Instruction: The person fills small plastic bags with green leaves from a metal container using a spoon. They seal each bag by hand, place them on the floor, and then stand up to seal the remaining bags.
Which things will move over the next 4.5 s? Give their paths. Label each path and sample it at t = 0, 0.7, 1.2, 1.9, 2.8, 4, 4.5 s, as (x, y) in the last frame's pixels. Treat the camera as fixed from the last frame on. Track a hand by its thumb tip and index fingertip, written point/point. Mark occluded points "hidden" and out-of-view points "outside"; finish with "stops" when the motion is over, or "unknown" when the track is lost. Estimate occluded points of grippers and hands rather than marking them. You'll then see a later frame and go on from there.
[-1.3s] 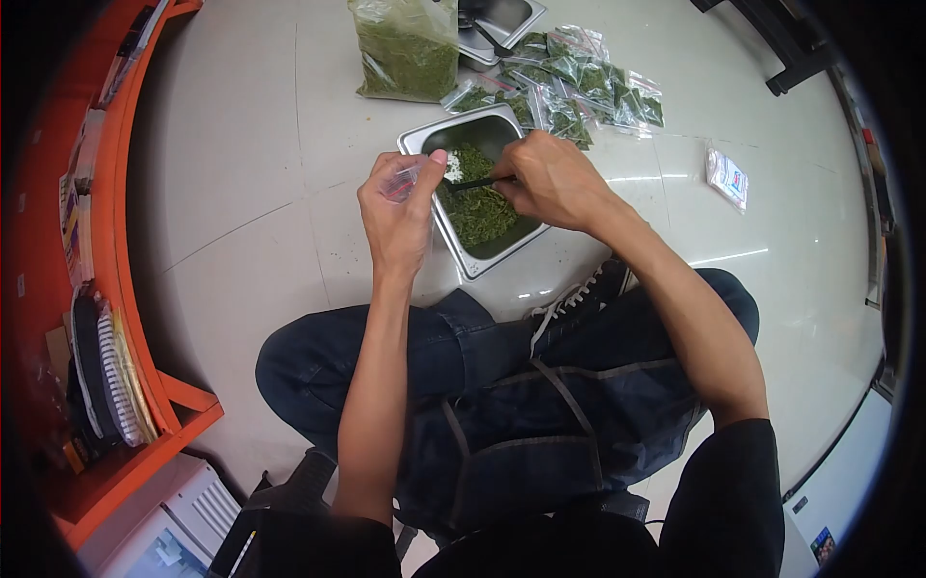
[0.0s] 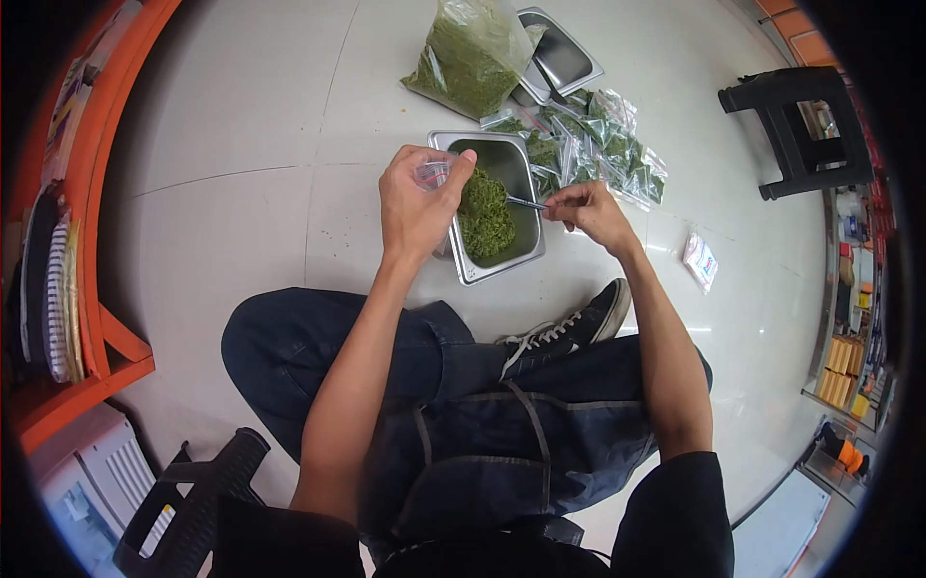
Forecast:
small clear plastic zip bag: (433, 176) (423, 169) (408, 168) (408, 167) (462, 187) (454, 175) (419, 157)
dark long-handled spoon: (518, 201) (519, 202) (511, 199) (510, 198) (523, 190) (514, 176) (535, 195)
left hand: (472, 154)/(454, 168) (461, 149)/(446, 165) (438, 159)/(418, 169) (440, 159)/(419, 169) (457, 203)/(461, 168) (491, 187)/(461, 165) (480, 156)/(450, 138)
right hand: (551, 215)/(545, 211) (554, 214)/(546, 211) (547, 214)/(544, 212) (548, 211)/(540, 209) (561, 198)/(559, 192) (574, 197)/(568, 185) (553, 205)/(554, 194)

